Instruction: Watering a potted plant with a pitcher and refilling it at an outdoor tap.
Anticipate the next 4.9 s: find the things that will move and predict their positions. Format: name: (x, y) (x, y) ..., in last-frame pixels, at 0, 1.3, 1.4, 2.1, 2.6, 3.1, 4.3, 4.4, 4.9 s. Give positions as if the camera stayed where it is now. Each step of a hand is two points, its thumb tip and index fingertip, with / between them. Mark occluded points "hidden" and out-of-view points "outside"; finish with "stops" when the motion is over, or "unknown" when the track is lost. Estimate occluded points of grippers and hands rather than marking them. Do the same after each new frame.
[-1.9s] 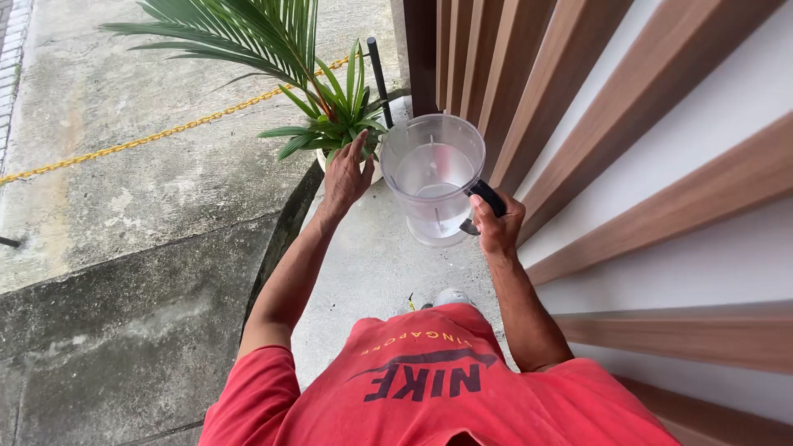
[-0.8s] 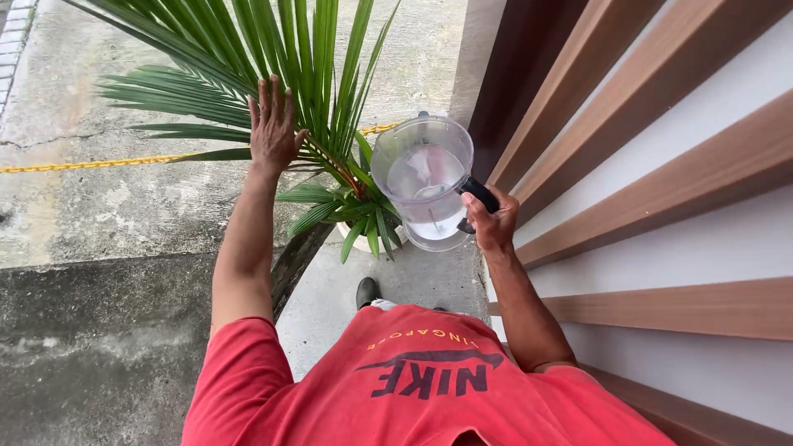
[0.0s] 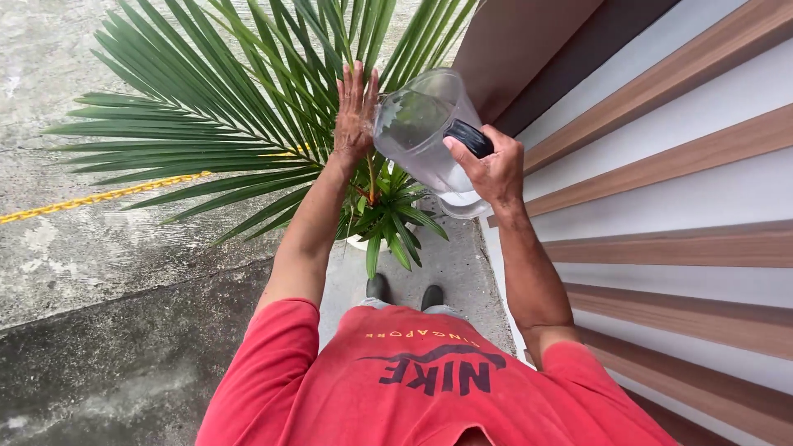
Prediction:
clear plastic pitcher with black handle: (434, 141) (432, 166) (427, 162) (438, 160) (438, 159) (439, 160) (439, 147) stops
left hand: (390, 107)/(372, 70) (388, 132)/(388, 93) (394, 132)/(391, 94) (384, 126)/(393, 94) (406, 136)/(392, 93) (401, 139)/(394, 95) stops
right hand: (448, 141)/(465, 148) (442, 158)/(457, 166) (436, 156)/(451, 161) (433, 154)/(454, 157) (428, 157)/(450, 156) (424, 158)/(445, 153) (420, 143)/(444, 140) (422, 145)/(445, 141) (419, 141)/(443, 135)

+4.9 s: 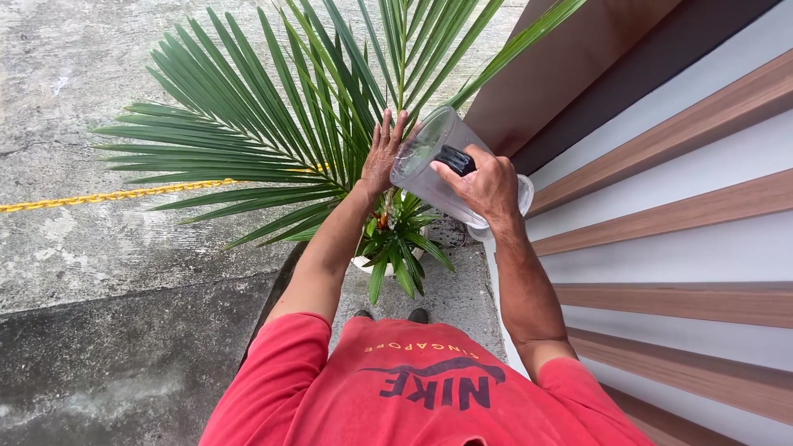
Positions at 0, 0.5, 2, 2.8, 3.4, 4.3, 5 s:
clear plastic pitcher with black handle: (454, 171) (461, 178) (463, 178) (461, 171) (464, 166) stops
left hand: (414, 166)/(420, 125) (406, 155)/(422, 125) (400, 152)/(425, 127) (407, 156)/(422, 126) (413, 156)/(423, 128) (422, 168)/(423, 128) (419, 167)/(422, 129)
right hand: (436, 167)/(459, 164) (443, 172)/(467, 173) (435, 176)/(464, 172) (429, 171)/(459, 167) (433, 172)/(464, 167) (417, 175)/(447, 162) (420, 175)/(454, 165)

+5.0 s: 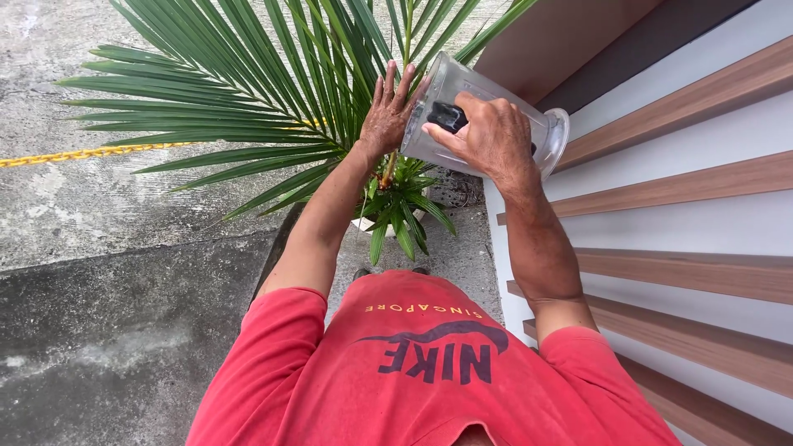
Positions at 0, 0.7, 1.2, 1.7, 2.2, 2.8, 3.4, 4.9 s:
clear plastic pitcher with black handle: (478, 119) (484, 114) (484, 113) (482, 114) (479, 129) (496, 178) (497, 243) outside
left hand: (423, 122)/(427, 78) (413, 120)/(423, 80) (411, 112)/(415, 75) (420, 118)/(422, 88) (415, 115)/(413, 77) (402, 94)/(391, 64) (395, 115)/(389, 93) outside
right hand: (426, 132)/(463, 121) (421, 131)/(453, 110) (411, 138)/(443, 119) (406, 159)/(430, 137) (448, 134)/(478, 128) (490, 178)/(507, 169) (512, 242)/(518, 231) outside

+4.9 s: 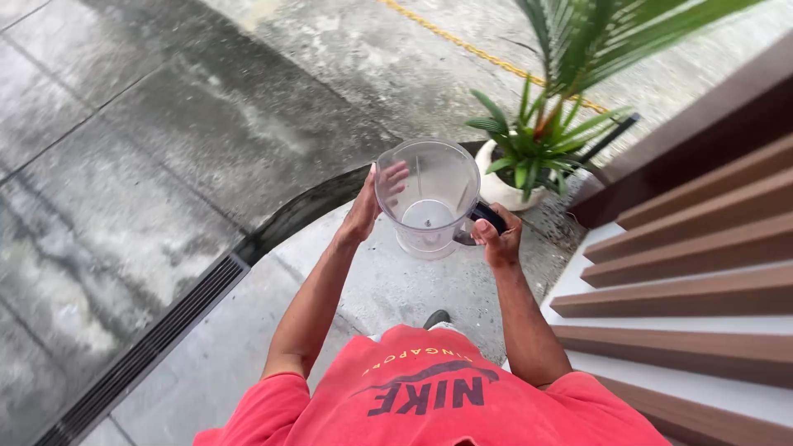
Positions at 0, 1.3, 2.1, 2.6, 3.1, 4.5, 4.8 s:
clear plastic pitcher with black handle: (429, 198) outside outside outside outside outside outside
left hand: (373, 167)/(403, 164) outside outside outside outside outside outside
right hand: (482, 221)/(484, 226) outside outside outside outside outside outside

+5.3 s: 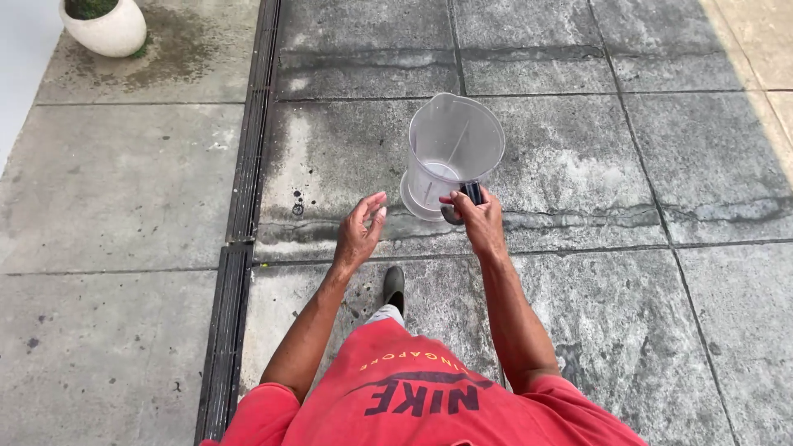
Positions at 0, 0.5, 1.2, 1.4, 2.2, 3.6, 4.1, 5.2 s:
clear plastic pitcher with black handle: (451, 156) (466, 6) outside outside outside outside outside outside
left hand: (384, 214)/(382, 196) (419, 47)/(418, 35) outside outside outside outside outside outside
right hand: (455, 192)/(455, 193) (471, 34)/(468, 38) outside outside outside outside outside outside

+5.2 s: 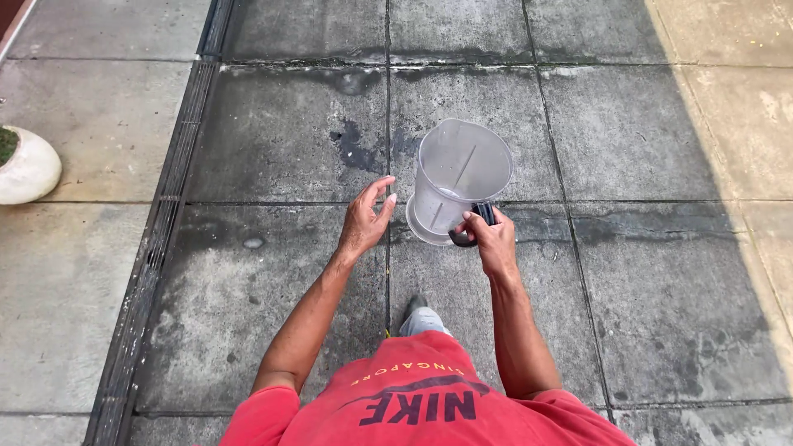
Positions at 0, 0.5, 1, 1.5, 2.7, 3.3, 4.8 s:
clear plastic pitcher with black handle: (457, 180) (454, 140) (463, 117) (477, 89) (483, 29) outside outside
left hand: (394, 198)/(391, 178) (395, 166)/(391, 148) (399, 130)/(397, 113) (417, 105)/(415, 88) (425, 38)/(423, 23) (413, 25)/(409, 13) outside
right hand: (467, 214)/(466, 215) (463, 171)/(463, 176) (472, 147)/(469, 153) (482, 120)/(482, 127) (487, 57)/(484, 63) (487, 21)/(485, 28) outside

